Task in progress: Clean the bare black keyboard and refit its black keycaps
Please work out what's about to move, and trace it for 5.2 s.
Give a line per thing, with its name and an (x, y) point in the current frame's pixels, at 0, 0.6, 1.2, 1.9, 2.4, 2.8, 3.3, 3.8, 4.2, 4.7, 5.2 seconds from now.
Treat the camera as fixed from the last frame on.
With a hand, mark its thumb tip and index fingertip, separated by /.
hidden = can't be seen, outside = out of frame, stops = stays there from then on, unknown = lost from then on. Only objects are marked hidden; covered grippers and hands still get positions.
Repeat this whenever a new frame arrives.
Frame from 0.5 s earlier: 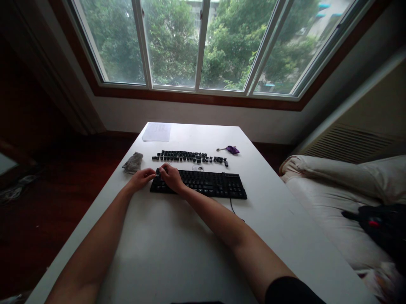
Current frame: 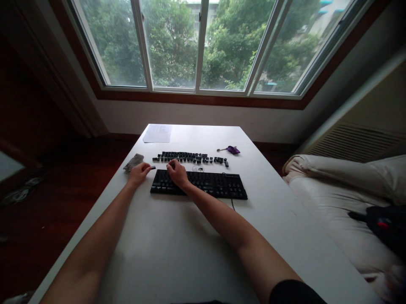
wire keycap puller with black handle: (169, 165) (192, 172) (182, 146) (171, 165) (168, 171) (166, 171) (163, 171) (165, 174) (169, 172) stops
left hand: (152, 168)/(150, 169) (152, 164)/(151, 163) (155, 167)/(156, 165) (156, 169)/(157, 168) (155, 169)/(157, 169) (156, 176)/(158, 173) (158, 180)/(162, 176) (159, 180)/(162, 177) (162, 180)/(164, 175) stops
right hand: (169, 166)/(169, 167) (193, 174)/(188, 170) (182, 150)/(184, 146) (171, 168)/(171, 164) (169, 172)/(169, 169) (167, 173)/(167, 172) (164, 172)/(164, 173) (166, 179)/(166, 177) (169, 174)/(170, 173) stops

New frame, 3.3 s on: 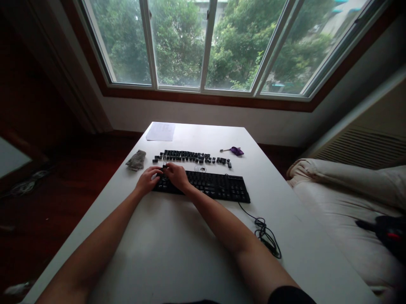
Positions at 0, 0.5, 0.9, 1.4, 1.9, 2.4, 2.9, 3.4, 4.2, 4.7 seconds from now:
wire keycap puller with black handle: (164, 169) (166, 172) (170, 170) (170, 170) (172, 169) (173, 168) (174, 167) (174, 167) (176, 165) (173, 167)
black keycap: hidden hidden hidden hidden hidden (168, 172) (162, 165) (162, 157) stops
left hand: (158, 177)/(163, 174) (159, 178)/(163, 175) (162, 178)/(165, 173) (164, 178)/(165, 175) (164, 179)/(165, 172) (165, 179)/(169, 175) (162, 167)/(163, 165) (163, 161)/(163, 159) (167, 164)/(168, 162) (168, 171)/(170, 170)
right hand: (165, 170)/(165, 171) (167, 177)/(167, 175) (170, 172)/(171, 171) (171, 172)/(171, 171) (173, 170)/(173, 171) (174, 169)/(175, 171) (175, 168)/(176, 170) (175, 168)/(176, 170) (176, 168)/(178, 166) (174, 170)/(174, 167)

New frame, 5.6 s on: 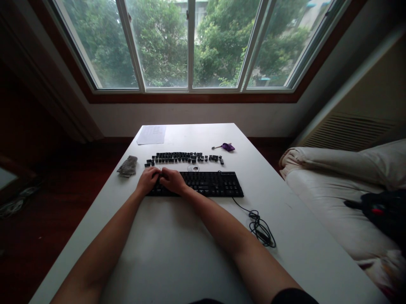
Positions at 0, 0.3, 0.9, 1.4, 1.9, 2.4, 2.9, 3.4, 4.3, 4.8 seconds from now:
wire keycap puller with black handle: (160, 174) (167, 169) stops
right hand: (162, 179)/(161, 177) (168, 172)/(168, 172) stops

